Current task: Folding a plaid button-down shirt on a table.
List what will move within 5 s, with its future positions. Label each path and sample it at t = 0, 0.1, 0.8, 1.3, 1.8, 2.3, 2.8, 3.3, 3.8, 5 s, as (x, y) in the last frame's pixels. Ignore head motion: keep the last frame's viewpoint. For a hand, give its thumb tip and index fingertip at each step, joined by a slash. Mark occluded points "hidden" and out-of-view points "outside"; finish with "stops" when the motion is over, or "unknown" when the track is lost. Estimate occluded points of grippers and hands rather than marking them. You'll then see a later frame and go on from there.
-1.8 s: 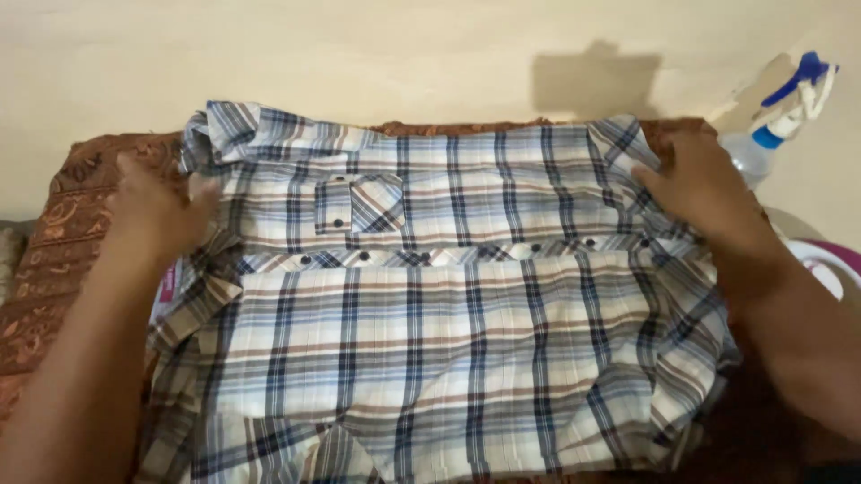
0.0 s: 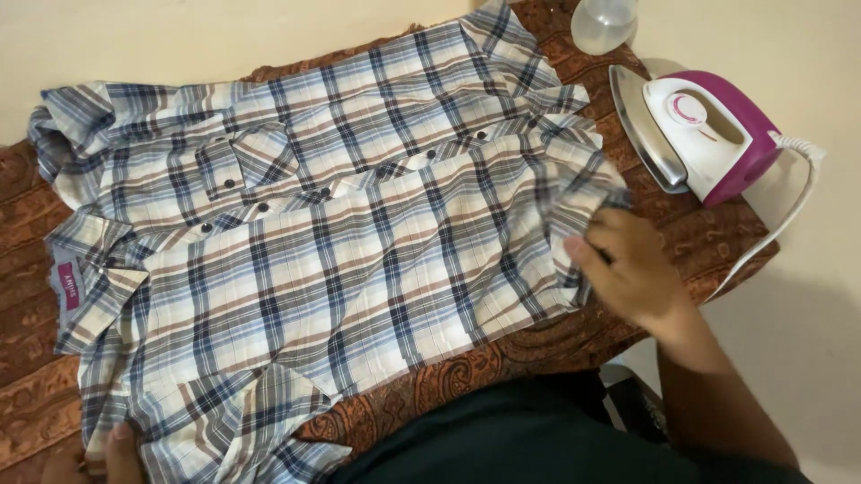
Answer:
plaid button-down shirt: (343, 242) (345, 245) (347, 246) (347, 249) (351, 253) (359, 249) (364, 257) (372, 257) (368, 263) (363, 264)
left hand: (118, 428)/(96, 453) (124, 434)/(107, 454) (123, 441)/(116, 458) outside/(80, 472) (87, 464)/(53, 444) (104, 365)/(79, 388) outside (84, 281)/(63, 299) outside (27, 191)/(24, 200)
right hand: (567, 246)/(585, 268) (558, 263)/(569, 280) (604, 254)/(584, 268) (733, 319)/(729, 322) (667, 294)/(670, 275) (605, 161)/(624, 184) (586, 150)/(602, 116) (540, 96)/(562, 90) (554, 90)/(577, 78) (497, 56)/(517, 43)

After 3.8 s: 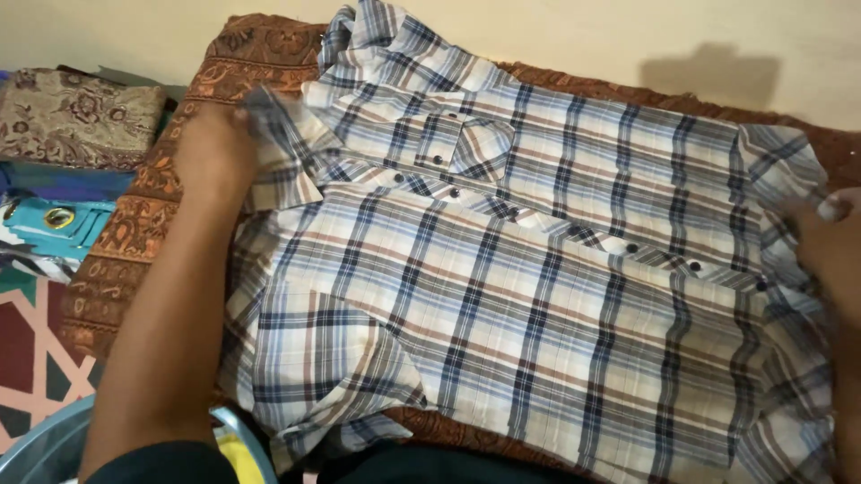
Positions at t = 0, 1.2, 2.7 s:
left hand: (235, 118)/(227, 129) (302, 56)/(295, 62) (486, 123)/(481, 89)
right hand: (799, 197)/(838, 199) (763, 132)/(796, 130) outside

